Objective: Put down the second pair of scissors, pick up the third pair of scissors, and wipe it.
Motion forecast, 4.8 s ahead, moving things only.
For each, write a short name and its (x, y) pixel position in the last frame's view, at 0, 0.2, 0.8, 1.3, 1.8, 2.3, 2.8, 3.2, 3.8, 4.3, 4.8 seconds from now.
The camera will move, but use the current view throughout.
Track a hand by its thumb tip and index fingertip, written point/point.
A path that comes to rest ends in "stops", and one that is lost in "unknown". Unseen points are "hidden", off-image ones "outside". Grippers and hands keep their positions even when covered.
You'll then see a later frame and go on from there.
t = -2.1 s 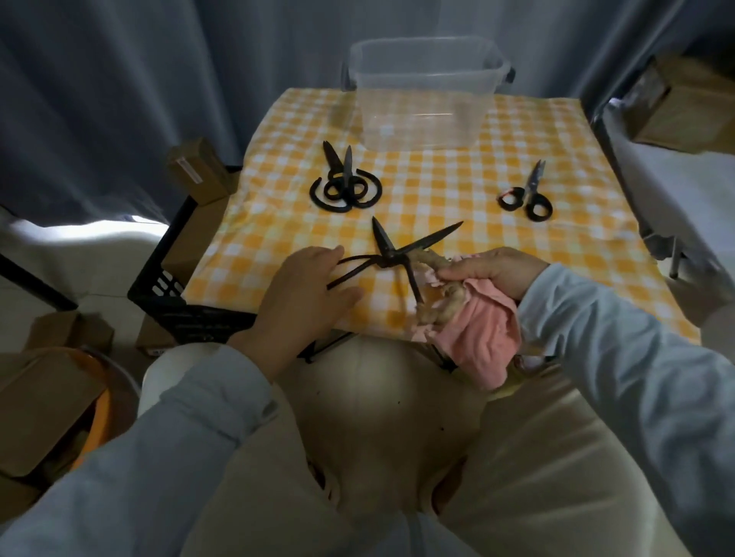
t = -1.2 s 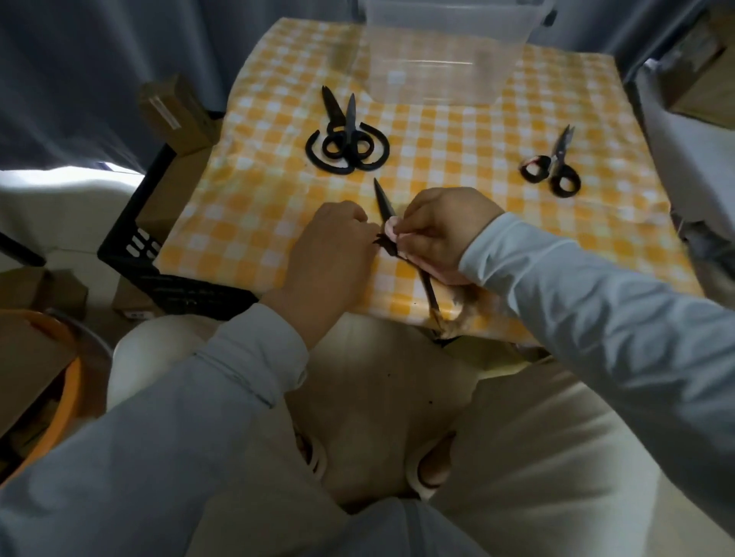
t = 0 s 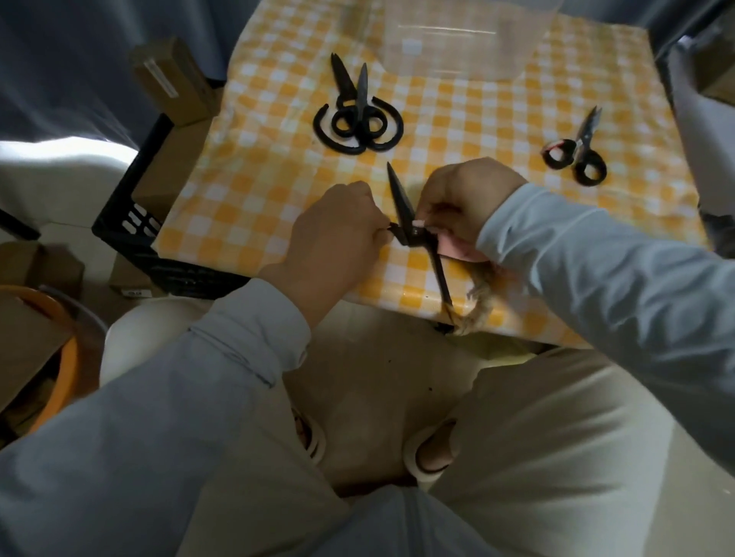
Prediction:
large black scissors with one wrapped handle: (411, 235) (414, 233) (408, 235) (408, 235) (412, 236) (411, 235) (444, 237) (444, 237) (426, 233) (413, 232) (410, 234)
pink cloth: (455, 246) (453, 234) (448, 264) (450, 260) (461, 252) (448, 252) (535, 187) (505, 218) (568, 214) (443, 230) (457, 238)
left hand: (390, 217)/(383, 214) (390, 216)/(382, 214) (389, 217)/(379, 215) (390, 220)/(381, 218) (392, 221)/(384, 212) (392, 219)/(386, 210) (521, 181)/(496, 162) (567, 110)/(560, 138) (404, 206)/(401, 194) (377, 228)/(383, 218) (377, 225)/(381, 222)
right hand: (428, 216)/(415, 217) (423, 215)/(417, 210) (406, 238)/(392, 228) (405, 228)/(389, 227) (429, 216)/(420, 218) (426, 228)/(411, 220) (534, 137)/(529, 99) (588, 189)/(594, 126) (542, 138)/(540, 138) (432, 237)/(417, 228) (418, 226)/(411, 217)

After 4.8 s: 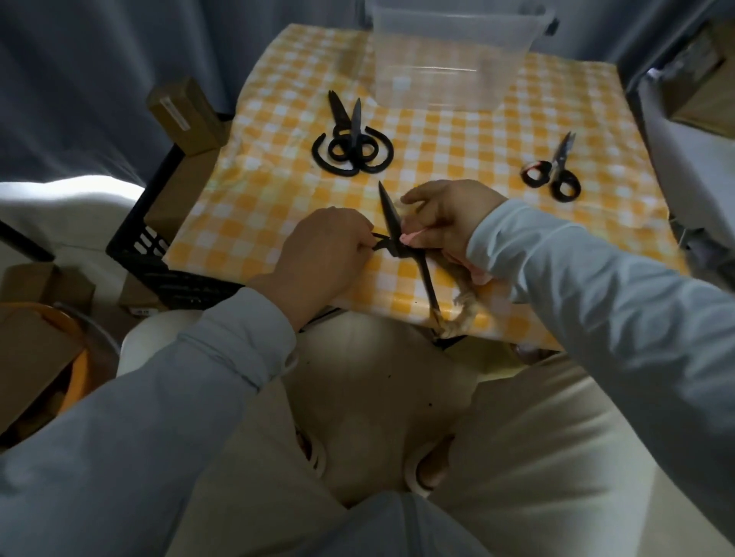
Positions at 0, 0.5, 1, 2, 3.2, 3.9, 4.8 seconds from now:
pink cloth: (442, 250) (456, 271) (453, 272) (452, 277) (460, 274) (461, 269) (474, 310)
left hand: (368, 239)/(373, 237) (372, 238)/(367, 244) (374, 236)/(367, 244) (378, 235)/(380, 234) (354, 254)/(383, 229) (342, 281)/(371, 258) (383, 250)/(389, 265)
right hand: (406, 240)/(400, 232) (419, 238)/(410, 238) (420, 250)/(399, 245) (417, 252)/(396, 243) (420, 248)/(416, 243) (430, 250)/(424, 247) (435, 256)/(450, 247)

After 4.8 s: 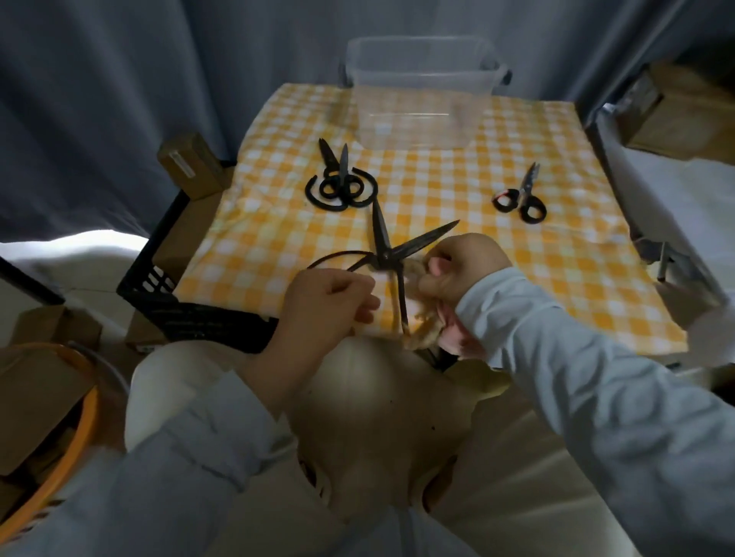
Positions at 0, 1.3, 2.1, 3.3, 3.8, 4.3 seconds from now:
large black scissors with one wrapped handle: (386, 258) (368, 278) (373, 277) (369, 275) (373, 281) (374, 286)
pink cloth: (455, 324) (402, 255) (414, 292) (429, 295) (430, 290) (441, 306)
left hand: (367, 274)/(374, 287) (363, 265)/(369, 272) (381, 283)/(382, 267) (385, 295)/(387, 277) (376, 284)/(382, 283) (377, 293)/(377, 285)
right hand: (416, 277)/(430, 269) (382, 280)/(369, 253) (393, 289)/(388, 258) (421, 287)/(404, 274) (415, 279)/(404, 258) (409, 296)/(405, 278)

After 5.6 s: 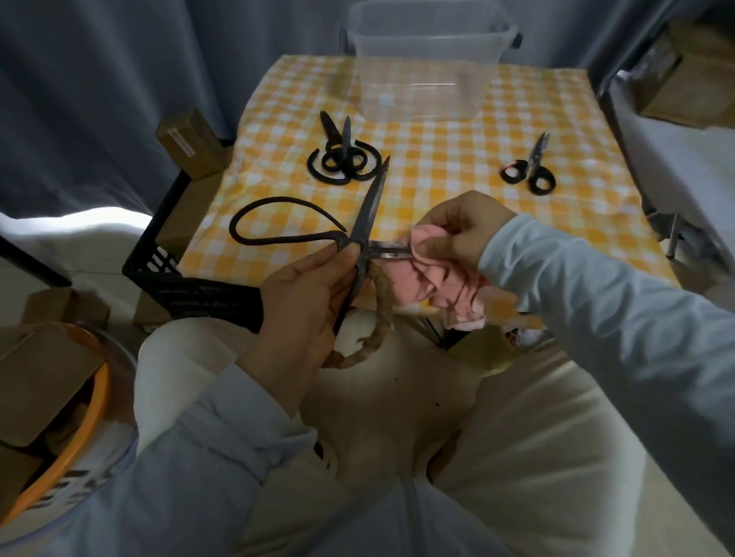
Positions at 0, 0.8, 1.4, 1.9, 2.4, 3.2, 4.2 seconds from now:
large black scissors with one wrapped handle: (357, 247) (364, 241) (358, 237) (317, 220) (339, 228) (330, 233) (365, 233)
pink cloth: (439, 278) (432, 280) (446, 277) (463, 226) (380, 237) (467, 214) (388, 233)
left hand: (360, 250)/(355, 244) (364, 244)/(362, 235) (357, 241)/(355, 233) (321, 224)/(319, 219) (339, 226)/(343, 229) (333, 238)/(331, 239) (364, 235)/(362, 231)
right hand: (413, 245)/(407, 237) (391, 255)/(390, 240) (421, 247)/(415, 234) (449, 155)/(436, 156) (367, 224)/(371, 216) (474, 170)/(464, 160) (380, 212)/(385, 224)

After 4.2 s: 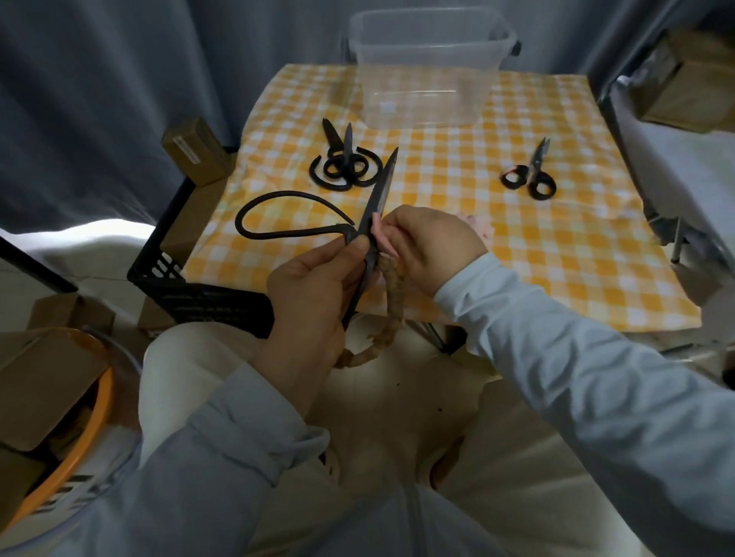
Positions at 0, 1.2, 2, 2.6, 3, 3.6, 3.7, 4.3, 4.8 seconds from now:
large black scissors with one wrapped handle: (365, 239) (368, 247) (342, 236) (349, 234) (339, 235) (362, 231) (368, 229) (378, 236) (378, 243)
pink cloth: (388, 239) (412, 265) (439, 277) (439, 274) (473, 266) (482, 169) (451, 175) (417, 244) (414, 246)
left hand: (365, 241)/(362, 237) (368, 247)/(366, 244) (342, 236)/(338, 231) (350, 234)/(346, 229) (339, 234)/(335, 231) (363, 234)/(358, 230) (367, 231)/(361, 225) (378, 240)/(377, 227) (374, 248)/(367, 239)
right hand: (380, 218)/(385, 230) (382, 220)/(389, 242) (397, 236)/(427, 239) (404, 243)/(428, 240) (451, 217)/(466, 219) (484, 103)/(481, 101) (454, 151)/(445, 144) (382, 220)/(388, 221) (383, 222)/(390, 218)

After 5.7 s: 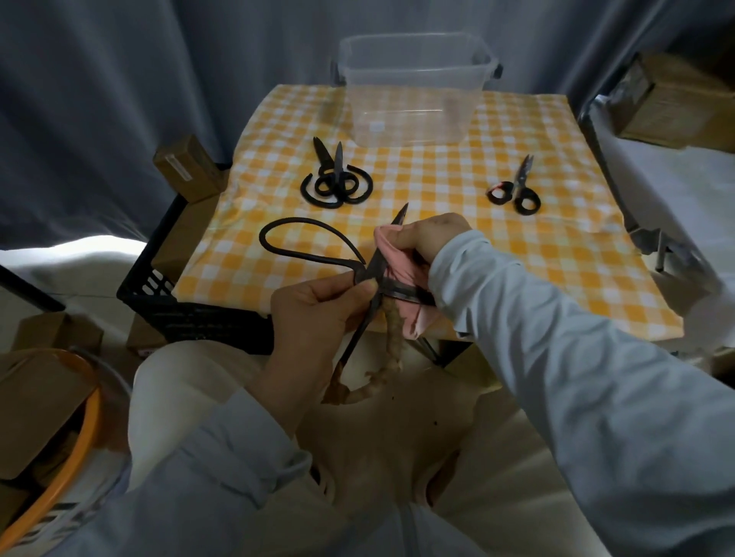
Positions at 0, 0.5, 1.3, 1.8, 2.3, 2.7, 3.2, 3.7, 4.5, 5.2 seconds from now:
large black scissors with one wrapped handle: (373, 280) (357, 288) (372, 285) (368, 271) (361, 274) (364, 276) (361, 262) (370, 259) (413, 238) (440, 244)
pink cloth: (405, 276) (435, 244) (415, 263) (386, 256) (461, 245) (434, 261) (409, 259) (408, 271) (492, 282) (520, 270)
left hand: (373, 286)/(371, 275) (357, 293)/(355, 285) (373, 292)/(374, 281) (368, 274)/(359, 260) (361, 277)/(355, 261) (364, 275)/(359, 258) (360, 265)/(361, 254) (372, 266)/(374, 249) (402, 245)/(407, 236) (420, 263)/(406, 213)
right hand: (375, 232)/(395, 235) (436, 182)/(432, 204) (400, 216)/(403, 214) (377, 254)/(372, 246) (437, 178)/(444, 166) (428, 217)/(413, 207) (396, 244)/(387, 222) (381, 259)/(384, 249) (465, 249)/(463, 235) (498, 237)/(501, 230)

